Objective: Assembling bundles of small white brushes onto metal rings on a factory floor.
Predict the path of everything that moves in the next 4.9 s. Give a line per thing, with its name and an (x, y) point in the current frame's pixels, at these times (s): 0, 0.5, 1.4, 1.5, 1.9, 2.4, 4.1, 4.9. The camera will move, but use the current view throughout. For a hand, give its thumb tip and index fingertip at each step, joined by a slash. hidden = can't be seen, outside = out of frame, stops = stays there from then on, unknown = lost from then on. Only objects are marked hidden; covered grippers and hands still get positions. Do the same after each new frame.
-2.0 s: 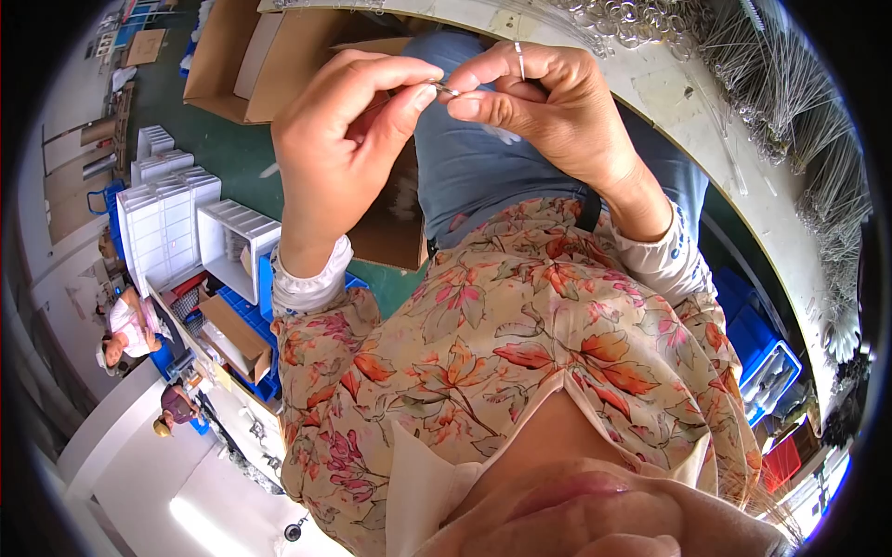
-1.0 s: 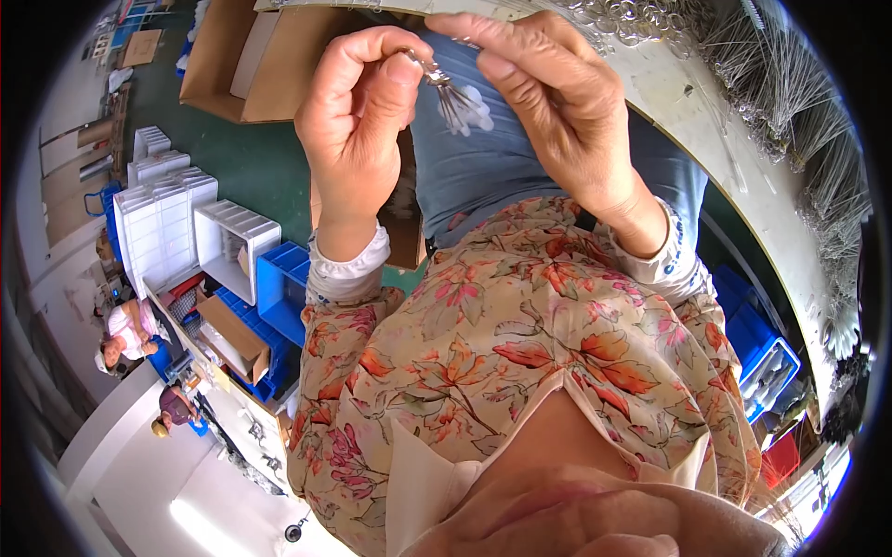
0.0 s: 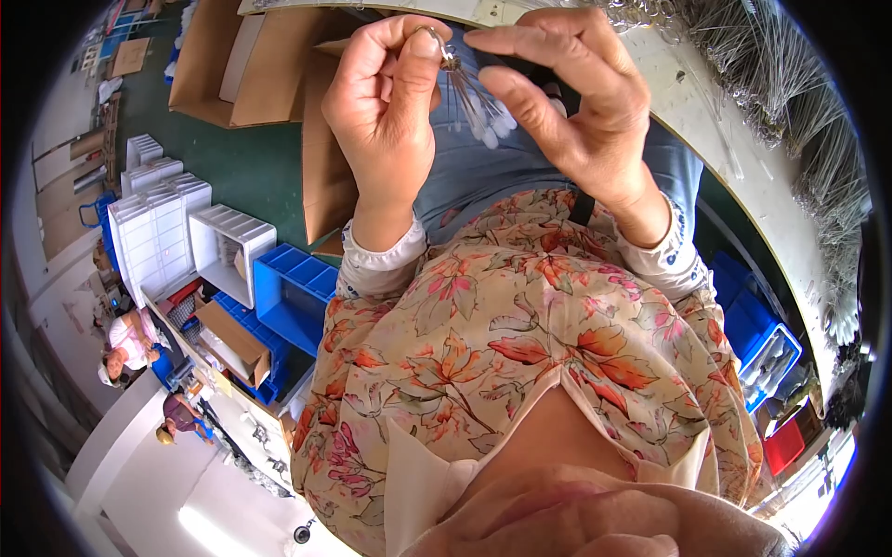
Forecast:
bundle of white brushes on a metal ring: (468, 92) (488, 98) (474, 92) (489, 100) (635, 147) (698, 156) (374, 116) hidden
left hand: (425, 40)/(434, 33) (467, 72)/(475, 52) (418, 83)/(444, 96) (418, 91)/(436, 100) (484, 194)/(479, 212) (624, 95)/(617, 111) (425, 119)/(440, 97) (315, 81)/(316, 76)
right hand: (492, 66)/(479, 38) (486, 68)/(486, 58) (446, 115)/(457, 80) (455, 124)/(456, 96) (525, 229)/(501, 224) (659, 108)/(662, 94) (516, 104)/(481, 104) (513, 106)/(496, 108)

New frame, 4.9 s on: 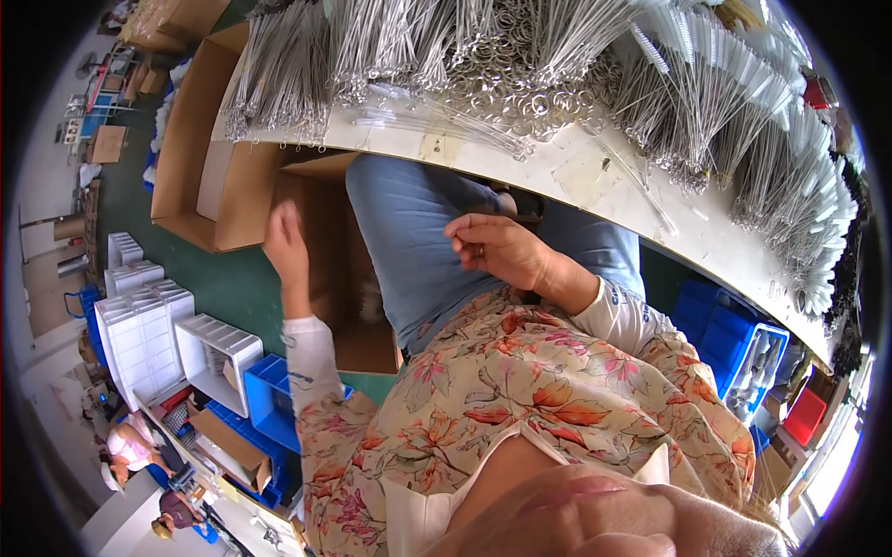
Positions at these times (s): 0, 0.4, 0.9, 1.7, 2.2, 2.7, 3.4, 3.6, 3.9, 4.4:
bundle of white brushes on a metal ring: hidden (575, 46) outside (364, 217) (376, 233) (385, 225) (379, 235) (378, 235) (375, 236) (364, 245)
left hand: (290, 211)/(290, 205) (539, 74)/(525, 59) outside (502, 291)/(479, 286) (371, 276)/(346, 247) (391, 266)/(400, 251) (379, 270)/(385, 253) (390, 270)/(384, 255) (388, 270)/(383, 255) (370, 273)/(374, 265)
right hand: (465, 229)/(451, 234) (529, 203)/(515, 203) (566, 11)/(537, 3) (413, 142)/(378, 218) (377, 244)/(355, 238) (385, 234)/(368, 221) (391, 248)/(367, 227) (393, 250)/(373, 227) (395, 248)/(379, 231) (374, 249)/(366, 239)

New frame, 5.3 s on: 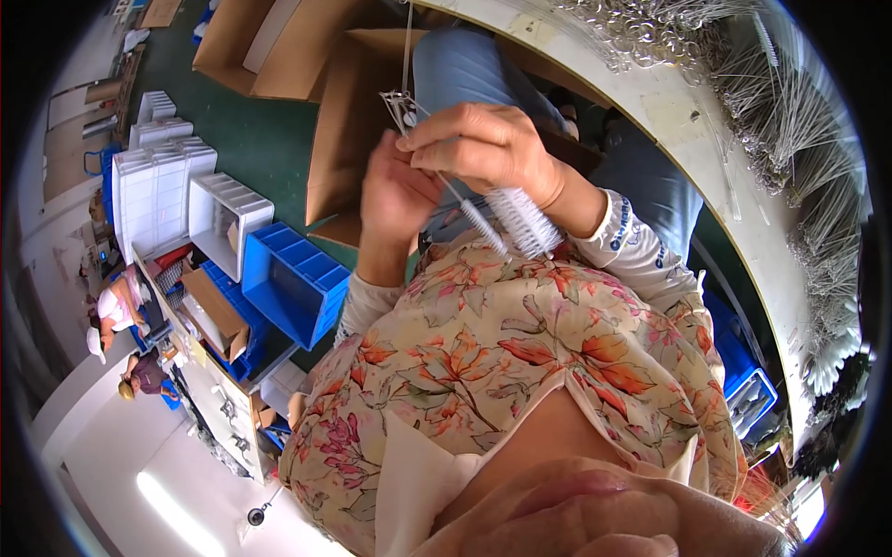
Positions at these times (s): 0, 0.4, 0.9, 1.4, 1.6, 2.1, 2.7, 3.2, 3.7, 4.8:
bundle of white brushes on a metal ring: (471, 174) (402, 121) (249, 134) (500, 135) (540, 147) (541, 142) (547, 109) (536, 97) (521, 97) (544, 97)
left hand: (374, 132)/(399, 126) (313, 105)/(320, 105) (210, 137)/(211, 144) (363, 154)/(350, 161) (472, 130)/(463, 129) (509, 125)/(497, 122) (514, 90)/(510, 87) (504, 68)/(516, 59) (507, 50)/(512, 39) (513, 60)/(521, 26)
right hand: (441, 163)/(429, 152) (425, 190)/(400, 183) (692, 102)/(697, 95) (705, 107)/(711, 109) (727, 116)/(730, 112) (752, 96)/(752, 89) (547, 102)/(536, 90) (538, 96)/(528, 84) (556, 72)/(549, 40) (552, 95)/(546, 75)

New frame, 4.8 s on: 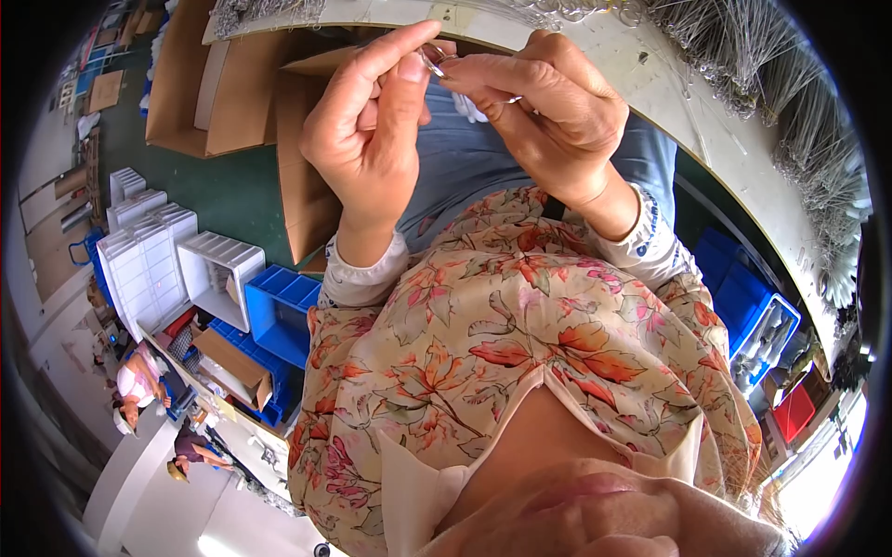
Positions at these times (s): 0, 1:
bundle of white brushes on a metal ring: (460, 92) (445, 105)
right hand: (472, 86)/(452, 69) (461, 74)/(456, 22)

